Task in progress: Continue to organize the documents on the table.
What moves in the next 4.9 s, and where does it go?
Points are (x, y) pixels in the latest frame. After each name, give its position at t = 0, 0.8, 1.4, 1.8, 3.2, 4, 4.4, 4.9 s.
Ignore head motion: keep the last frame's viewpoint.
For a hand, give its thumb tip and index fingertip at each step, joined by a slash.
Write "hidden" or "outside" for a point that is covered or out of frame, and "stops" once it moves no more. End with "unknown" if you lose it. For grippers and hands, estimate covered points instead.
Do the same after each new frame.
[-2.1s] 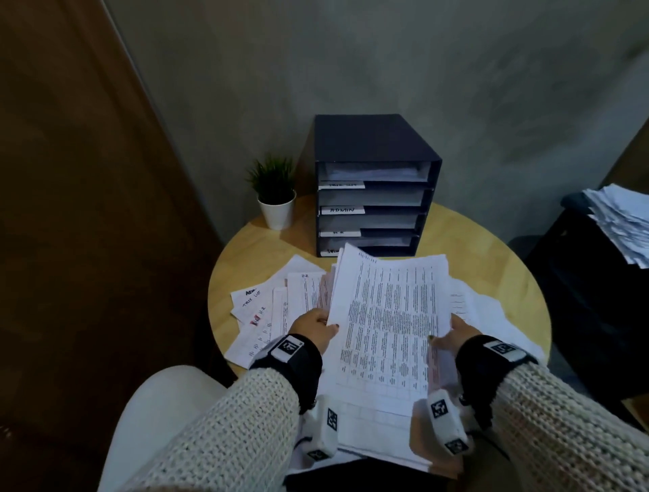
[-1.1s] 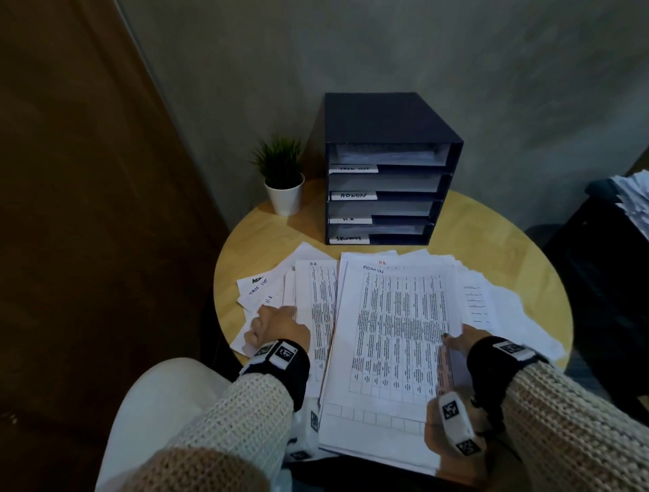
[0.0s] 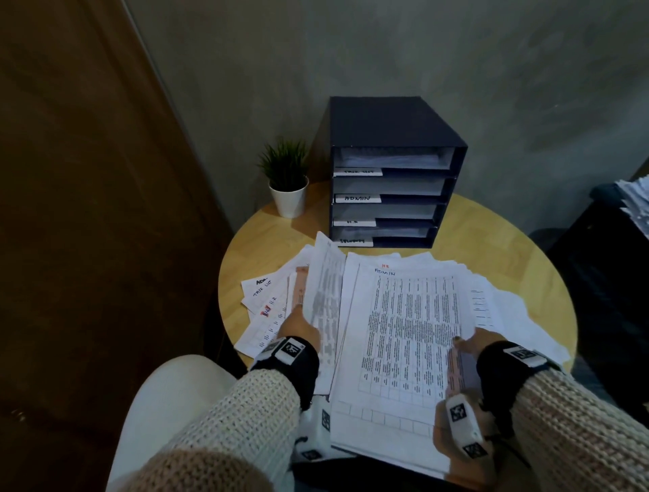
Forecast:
stack of printed ADMIN documents: (404, 353) (428, 349) (428, 345) (424, 337) (331, 330) (321, 319) (319, 325) (326, 332)
printed sheet with red HR heading: (324, 309) (359, 305) (324, 321) (311, 323) hidden hidden hidden hidden
printed sheet headed TASK LIST: hidden hidden hidden hidden (442, 320) (390, 316) stops
left hand: (308, 324)/(304, 308) (337, 321)/(329, 316) (292, 320)/(296, 296) (307, 316)/(299, 293) (273, 312)/(257, 301) (267, 299)/(260, 289) (268, 303)/(257, 293) (276, 310)/(266, 301)
right hand: (452, 334)/(471, 332) (476, 339)/(490, 343) (473, 337)/(489, 335) (469, 327)/(486, 322) (506, 300)/(503, 301) (404, 314)/(398, 307) (395, 308)/(408, 302) (388, 285)/(394, 316)

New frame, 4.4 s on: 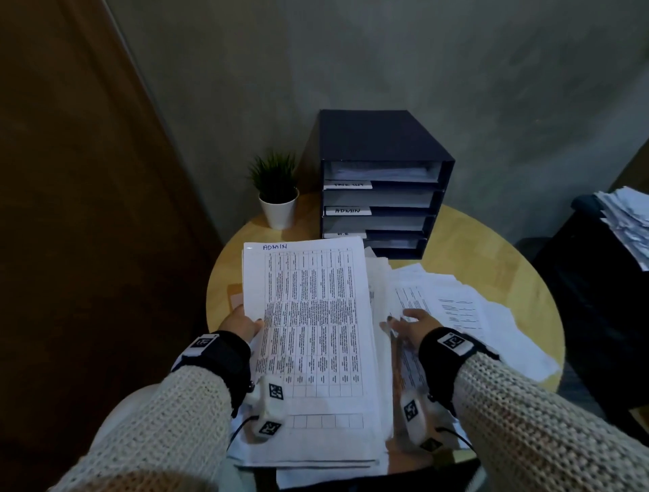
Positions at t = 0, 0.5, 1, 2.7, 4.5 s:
stack of printed ADMIN documents: (310, 340) (317, 347) (314, 344) (319, 348) (331, 353)
printed sheet headed TASK LIST: (381, 330) (381, 330) (407, 358) hidden hidden
left hand: (258, 319)/(247, 308) (266, 326)/(256, 316) (262, 324)/(248, 316) (259, 325)/(251, 311) (281, 331)/(264, 320)
right hand: (387, 321)/(399, 315) (380, 298)/(386, 330) (450, 342)/(463, 345) (494, 303)/(498, 302) unknown

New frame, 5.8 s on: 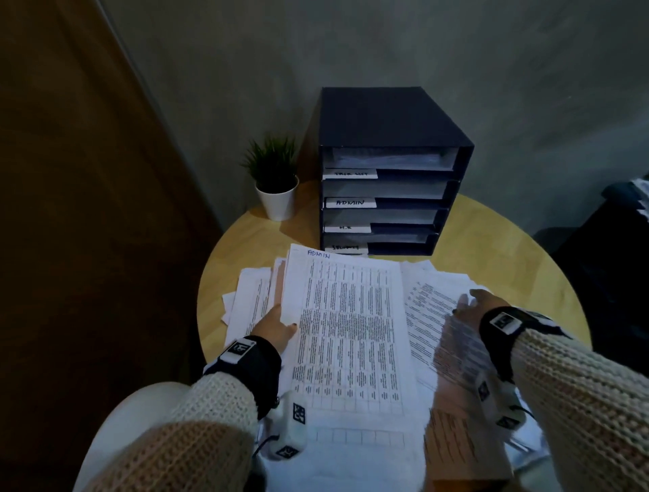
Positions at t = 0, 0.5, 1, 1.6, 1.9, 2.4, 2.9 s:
stack of printed ADMIN documents: (345, 353) (339, 347) (333, 353) (331, 351) (322, 340) (301, 343) (357, 352)
printed sheet with black Admin heading: hidden hidden (460, 357) (473, 346) (481, 327) (398, 319) (362, 347)
left hand: (294, 321)/(282, 303) (287, 317)/(277, 301) (278, 326)/(269, 308) (276, 324)/(267, 304) (264, 320)/(255, 295) (283, 320)/(272, 294) (291, 307)/(284, 294)
right hand: (457, 301)/(476, 287) (468, 322)/(484, 312) (503, 331)/(518, 331) (513, 318)/(535, 328) (521, 307)/(533, 307) (450, 309)/(455, 297) (414, 329)/(426, 328)

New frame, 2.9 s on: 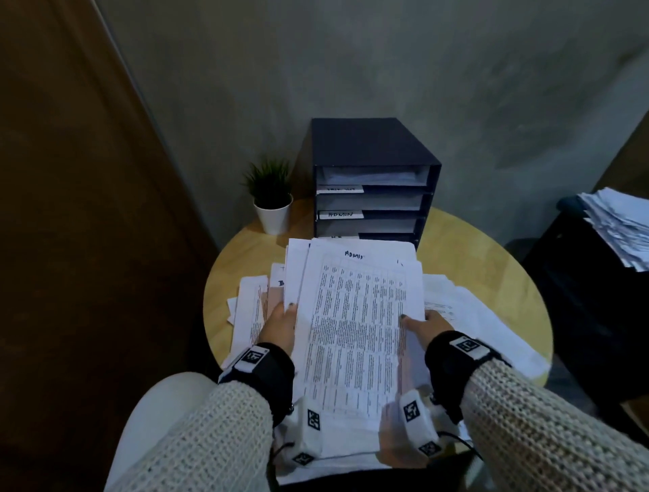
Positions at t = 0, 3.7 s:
stack of printed ADMIN documents: (353, 340) (305, 347)
printed sheet with black Admin heading: (357, 335) (300, 332)
left hand: (294, 300)/(286, 292) (273, 322)/(263, 308)
right hand: (400, 317)/(411, 318) (437, 325)/(459, 316)

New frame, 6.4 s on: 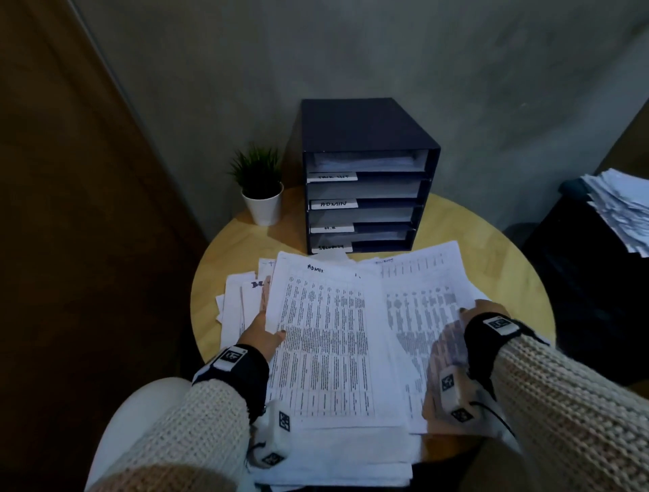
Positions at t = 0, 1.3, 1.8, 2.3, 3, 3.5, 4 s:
stack of printed ADMIN documents: (330, 355) (293, 322) (269, 223) (331, 299) (334, 352) (329, 349) (326, 351)
printed sheet with black Admin heading: (330, 343) (293, 306) (269, 215) (331, 282) (332, 337) (327, 337) (324, 338)
printed sheets with large HR heading: hidden (411, 344) (376, 354) hidden hidden hidden hidden
printed sheet with blue ADMIN heading: hidden hidden hidden (441, 305) (440, 296) (456, 237) (454, 174)
left hand: (283, 329)/(272, 310) (247, 299)/(241, 283) (216, 207)/(211, 188) (282, 277)/(273, 262) (286, 329)/(273, 311) (278, 331)/(262, 313) (272, 335)/(262, 318)
right hand: (469, 307)/(475, 312) (474, 299)/(474, 299) (430, 323)/(433, 318) (461, 335)/(471, 333) (487, 296)/(494, 297) (542, 209)/(548, 220) (561, 159)/(564, 167)

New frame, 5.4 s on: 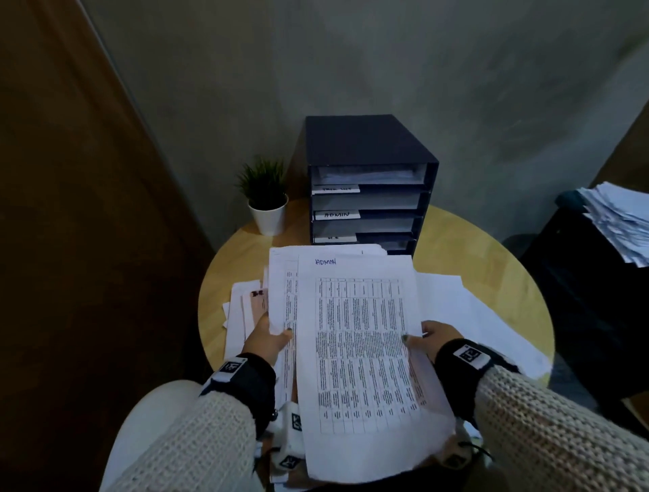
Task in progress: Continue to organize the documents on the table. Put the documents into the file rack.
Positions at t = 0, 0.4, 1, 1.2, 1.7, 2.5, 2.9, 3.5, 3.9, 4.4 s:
stack of printed ADMIN documents: (340, 340) (355, 350) (335, 274) (334, 255) (369, 259) (367, 302) (369, 309) (384, 285) (376, 246) (370, 215)
printed sheet with blue ADMIN heading: (363, 350) (355, 347) (335, 271) (334, 255) (369, 258) (367, 302) (369, 309) (384, 285) (376, 246) (370, 215)
left hand: (289, 329)/(280, 312) (304, 310)/(294, 301) (289, 282)/(271, 268) (291, 272)/(269, 270) (279, 286)/(271, 272) (297, 311)/(288, 300) (290, 286)/(290, 269) (336, 289)/(307, 262) (332, 276)/(339, 271) (333, 227)/(324, 228)
right hand: (401, 334)/(410, 342) (393, 328)/(415, 333) (424, 309)/(422, 307) (428, 314)/(424, 310) (443, 282)/(459, 273) (421, 301)/(432, 294) (430, 271)/(426, 251) (438, 286)/(453, 286) (420, 257)/(425, 278) (415, 239)/(418, 233)

